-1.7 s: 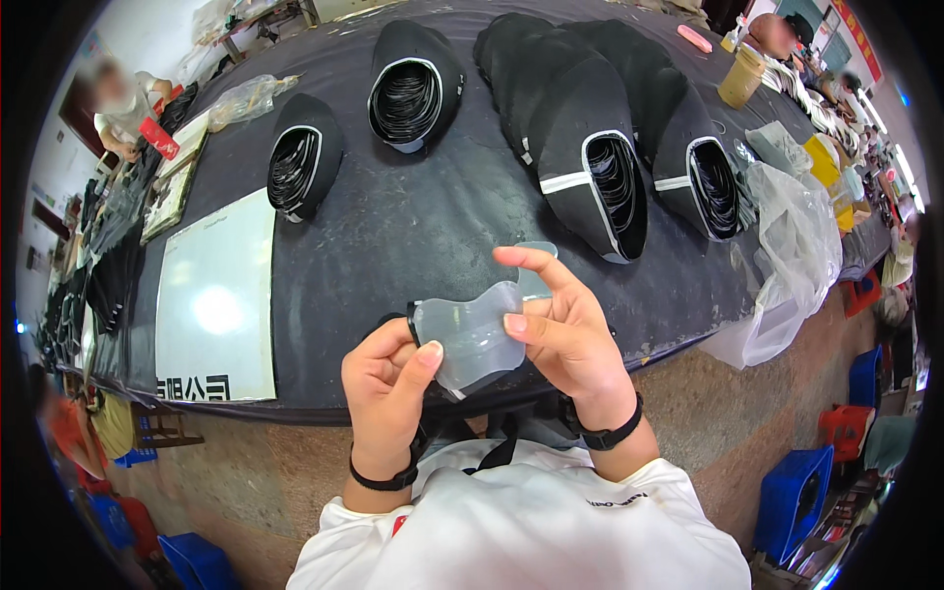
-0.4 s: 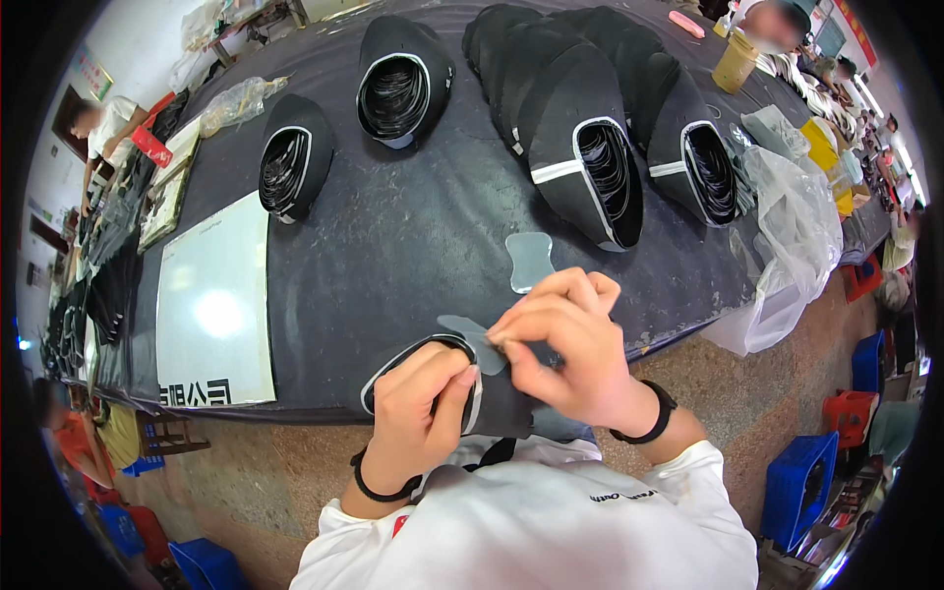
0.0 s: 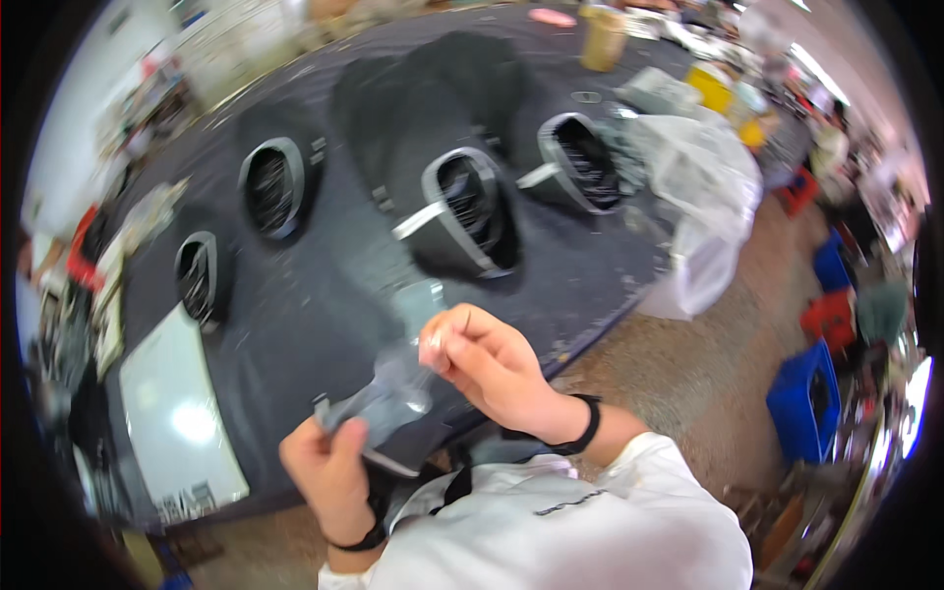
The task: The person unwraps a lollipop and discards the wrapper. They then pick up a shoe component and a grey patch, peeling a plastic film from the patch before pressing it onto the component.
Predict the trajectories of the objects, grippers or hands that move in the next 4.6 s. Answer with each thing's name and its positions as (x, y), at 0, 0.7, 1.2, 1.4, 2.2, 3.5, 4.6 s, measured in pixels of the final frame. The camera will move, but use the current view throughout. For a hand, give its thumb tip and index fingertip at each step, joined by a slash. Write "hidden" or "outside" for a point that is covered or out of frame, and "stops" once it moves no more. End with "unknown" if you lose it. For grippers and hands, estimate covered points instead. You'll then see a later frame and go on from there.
black shoe upper: (386, 437) (297, 354) (335, 384) (329, 391) (313, 383) (226, 367) (271, 172)
grey patch: (378, 409) (329, 383) (385, 427) (379, 439) (345, 417) (266, 441) hidden
left hand: (357, 421)/(355, 409) (324, 406)/(308, 369) (381, 435)/(370, 403) (382, 452)/(369, 417) (337, 442)/(336, 400) (328, 440)/(269, 352) (365, 268)/(328, 206)
right hand: (443, 336)/(433, 341) (681, 263)/(699, 248) (408, 392)/(403, 376) (402, 390)/(403, 384) (410, 400)/(420, 398) (448, 316)/(405, 353) (456, 349)/(444, 329)

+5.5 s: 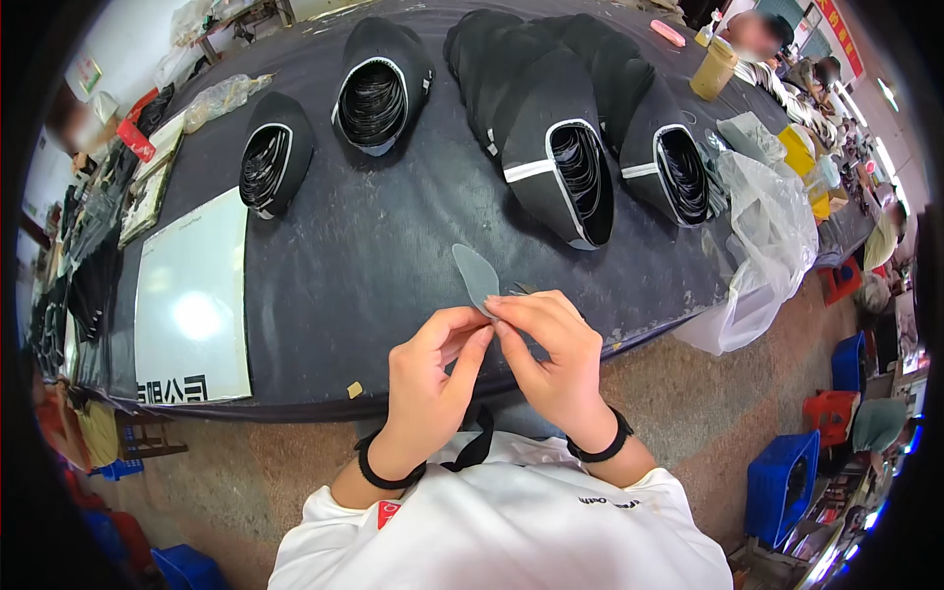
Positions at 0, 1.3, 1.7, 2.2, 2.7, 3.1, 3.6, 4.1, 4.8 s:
grey patch: (476, 277) (459, 296) (481, 317) (505, 263) (435, 314) (462, 300) (478, 288) (487, 303) (516, 363)
grey patch: (476, 280) (459, 299) (457, 331) (400, 317) hidden hidden hidden (462, 389) (385, 263)
left hand: (481, 335)/(484, 314) (463, 336)/(465, 332) (442, 338)/(451, 336) (368, 336)/(384, 336) (373, 321)/(385, 327) (524, 437)/(529, 409) (533, 432)/(539, 410) (478, 411)/(477, 405) (381, 279)/(402, 257)
right hand: (504, 327)/(499, 303) (487, 339)/(477, 318) (498, 307)/(491, 306) (537, 262)/(544, 237) (466, 318)/(450, 303) (476, 291)/(471, 281) (485, 279)/(480, 272) (494, 299)/(487, 289) (522, 361)/(510, 353)

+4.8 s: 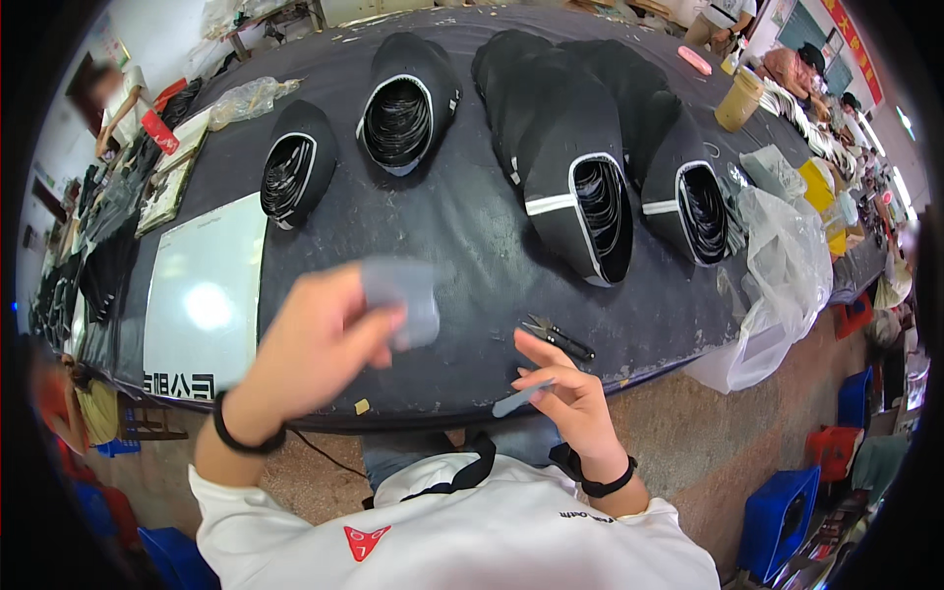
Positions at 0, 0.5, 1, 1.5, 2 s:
grey patch: (522, 398) (518, 390) (520, 389) (518, 387) (553, 375)
grey patch: (401, 301) (489, 164) (487, 172) stops
black shoe upper: (297, 162) (297, 162) (297, 162) (297, 162) (301, 205)
left hand: (396, 308)/(419, 286) (484, 169)/(471, 174) (443, 208)/(417, 181) (316, 262)/(285, 227) (316, 231)/(306, 245)
right hand: (529, 394)/(518, 386) (519, 390)/(519, 368) (521, 390)/(523, 371) (522, 384)/(523, 369) (560, 372)/(568, 363)

